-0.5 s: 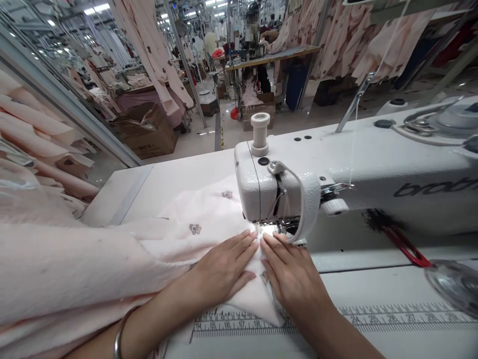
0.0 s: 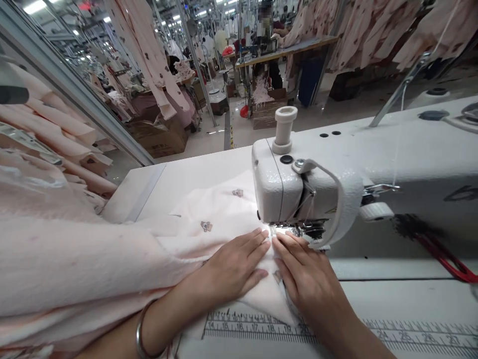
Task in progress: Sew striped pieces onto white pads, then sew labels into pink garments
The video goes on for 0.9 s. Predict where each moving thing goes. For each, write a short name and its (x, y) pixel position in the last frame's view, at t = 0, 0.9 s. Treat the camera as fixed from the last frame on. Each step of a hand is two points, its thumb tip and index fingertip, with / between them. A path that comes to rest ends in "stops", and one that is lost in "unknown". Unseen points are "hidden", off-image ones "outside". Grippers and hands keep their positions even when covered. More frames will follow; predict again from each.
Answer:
pink fleece garment with bear print: (149, 257) (156, 247)
left hand: (266, 274)/(271, 246) (262, 255)/(268, 237)

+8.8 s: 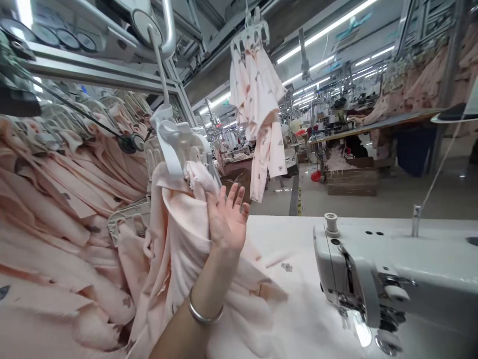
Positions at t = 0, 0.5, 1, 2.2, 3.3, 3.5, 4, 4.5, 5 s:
pink fleece garment with bear print: (224, 289) (224, 289) (224, 289) (242, 266) (249, 264) (249, 264) (247, 265) (242, 268) (244, 263)
small white label: hidden hidden outside (352, 334) (353, 339) (353, 339) (355, 342) (357, 343) (354, 326)
left hand: (210, 190)/(222, 184) (205, 195)/(206, 188) outside (346, 325)/(341, 331) (342, 331)/(338, 340) (341, 331)/(337, 341) (338, 328)/(339, 330) outside/(356, 355) outside/(350, 340)

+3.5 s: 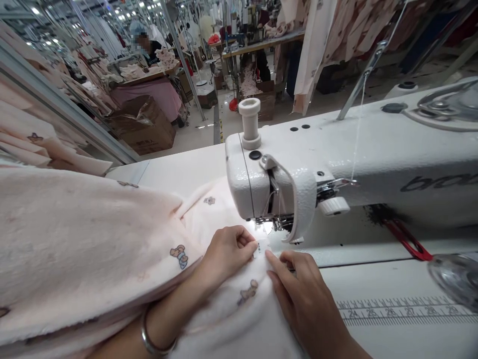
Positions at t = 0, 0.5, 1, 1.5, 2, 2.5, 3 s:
pink fleece garment with bear print: (138, 244) (133, 248) (121, 260) (126, 249) (127, 247) (125, 247) (125, 243)
small white label: (261, 246) (263, 248) (264, 248) (262, 236) (259, 229) stops
left hand: (253, 244)/(251, 255) (251, 245)/(252, 244) (256, 291)/(263, 257) (247, 273)/(259, 248) (243, 260)/(258, 242) (242, 259)/(255, 240) (242, 248)/(251, 237)
right hand: (276, 275)/(267, 251) (275, 273)/(267, 252) (277, 275)/(268, 254) (271, 261)/(262, 245) (265, 253)/(257, 236) (267, 253)/(259, 234) (266, 250)/(260, 232)

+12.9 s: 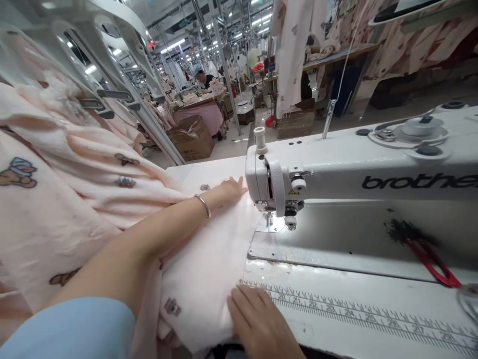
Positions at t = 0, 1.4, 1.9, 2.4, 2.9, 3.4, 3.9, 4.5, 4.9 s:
pink fleece garment with bear print: (138, 214) (146, 217) (146, 217) (146, 217) (146, 217) (146, 217) (146, 217) (163, 219) (171, 221)
small white label: hidden (147, 88) (169, 105) (245, 282) (245, 272) (243, 272) (243, 260) (268, 221) (270, 240)

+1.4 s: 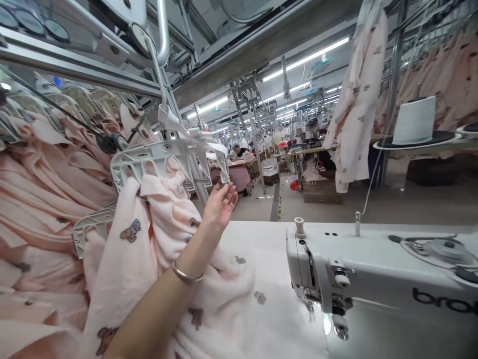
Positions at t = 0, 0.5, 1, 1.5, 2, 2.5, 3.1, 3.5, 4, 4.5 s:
pink fleece garment with bear print: (176, 254) (176, 254) (176, 254) (176, 254) (176, 254) (176, 254) (207, 277) (213, 281) stops
small white label: (224, 177) (235, 188) outside outside outside outside (315, 313) (321, 345) (319, 336) (319, 336)
left hand: (228, 185)/(227, 181) (235, 180)/(235, 181) outside outside outside (289, 342)/(280, 348) (306, 321)/(307, 325) (317, 332)/(311, 338) (316, 328)/(309, 334) (314, 327)/(307, 333)

